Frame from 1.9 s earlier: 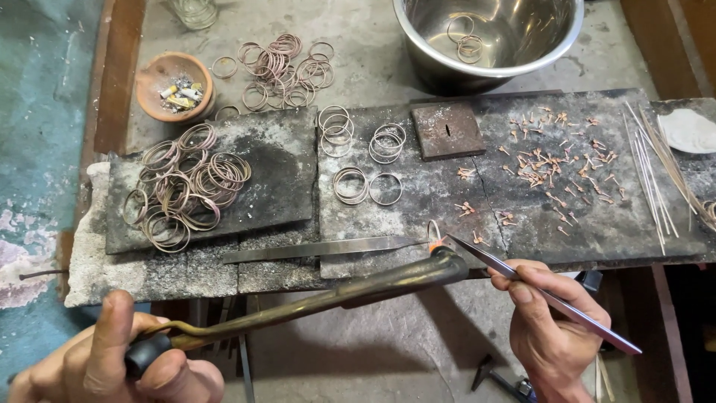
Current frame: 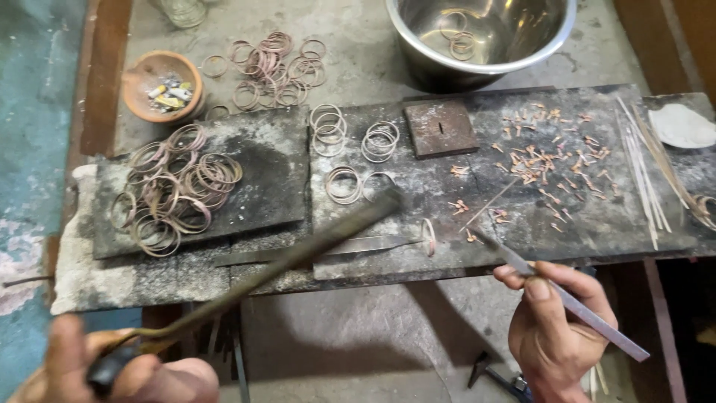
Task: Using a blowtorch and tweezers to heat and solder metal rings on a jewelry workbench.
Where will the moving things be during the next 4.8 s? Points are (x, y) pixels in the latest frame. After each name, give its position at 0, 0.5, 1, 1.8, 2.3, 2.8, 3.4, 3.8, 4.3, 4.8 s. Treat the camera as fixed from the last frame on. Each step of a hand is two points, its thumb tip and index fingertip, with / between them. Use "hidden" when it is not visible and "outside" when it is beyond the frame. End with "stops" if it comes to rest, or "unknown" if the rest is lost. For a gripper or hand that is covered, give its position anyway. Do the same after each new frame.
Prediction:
brass blowtorch: (257, 280) (223, 254) (221, 257) (224, 255) (223, 255) (229, 254) (230, 254) (236, 262) (243, 263) (251, 267)
steel tweezers: (558, 294) (630, 313) (577, 320) (560, 305) (589, 290) (571, 300) (543, 295) (540, 307) (535, 308) (498, 324)
thin solder wire: (490, 205) (555, 211) stops
small copper ring ornament: (470, 236) (470, 236) (470, 236) (461, 233) (461, 232) (448, 235) (434, 245) (442, 231) (445, 230) (408, 255)
left hand: (179, 388)/(138, 359) (114, 343)/(43, 297) (112, 345)/(44, 297) (110, 344)/(42, 296) (107, 346)/(41, 297) (112, 340)/(54, 290) (110, 342)/(55, 291) (108, 349)/(55, 295) (117, 345)/(58, 292) (131, 350)/(72, 295)
right hand: (535, 284)/(545, 270) (605, 279)/(604, 278) (538, 293)/(543, 291) (520, 290)/(529, 275) (536, 277)/(548, 259) (522, 284)/(530, 273) (495, 284)/(502, 268) (500, 296)/(509, 280) (507, 293)/(518, 287) (474, 316)/(472, 302)

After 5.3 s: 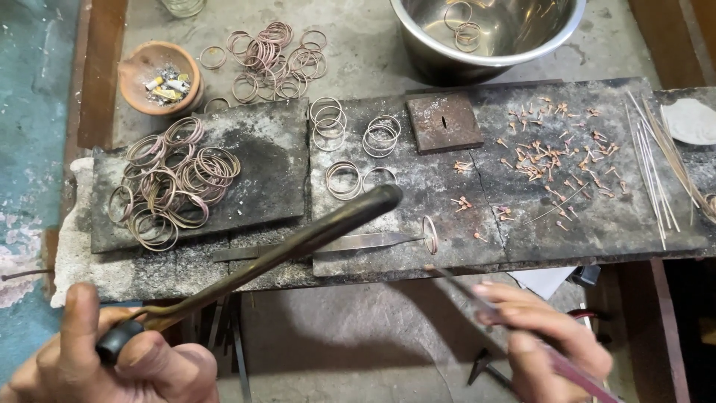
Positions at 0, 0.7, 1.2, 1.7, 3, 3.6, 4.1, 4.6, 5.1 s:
brass blowtorch: (257, 268) (290, 295) (305, 293) (304, 300) (292, 306) stops
steel tweezers: (526, 336) (535, 299) (538, 302) (536, 296) stops
small copper ring ornament: (428, 268) hidden hidden hidden (427, 238) stops
left hand: (133, 342)/(74, 286) (143, 362)/(119, 316) (158, 338)/(115, 282) (163, 346)/(104, 289) (155, 357)/(147, 337) (127, 355)/(96, 301) (136, 341)/(66, 292) (148, 357)/(124, 313) (136, 340)/(56, 290)
right hand: (516, 335)/(509, 307) (522, 301)/(532, 286) (514, 293)/(524, 282) (511, 291)/(520, 275) (509, 291)/(516, 274) stops

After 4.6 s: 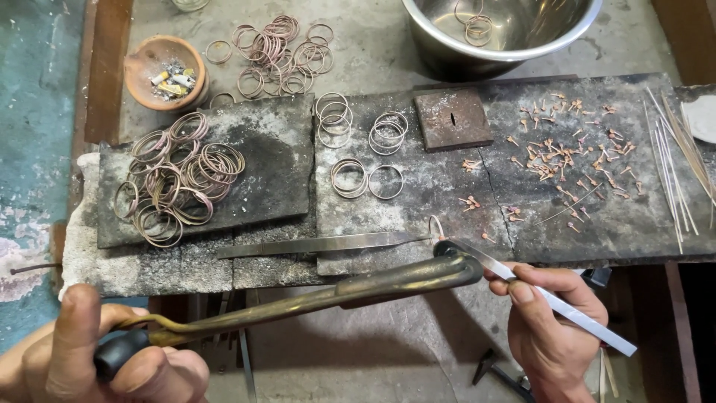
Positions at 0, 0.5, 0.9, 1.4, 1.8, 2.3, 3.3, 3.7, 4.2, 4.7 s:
brass blowtorch: (299, 302) (298, 304) (300, 305) (297, 310) (298, 309) (298, 311) (298, 314) (299, 313) (239, 276) (232, 259)
left hand: (152, 354)/(128, 309) (141, 337)/(61, 286) (146, 343)/(84, 295) (147, 351)/(92, 308) (142, 349)/(96, 308) (142, 338)/(54, 291) (164, 343)/(92, 322) (161, 349)/(151, 362) (107, 361)/(122, 377) (86, 351)/(13, 304)

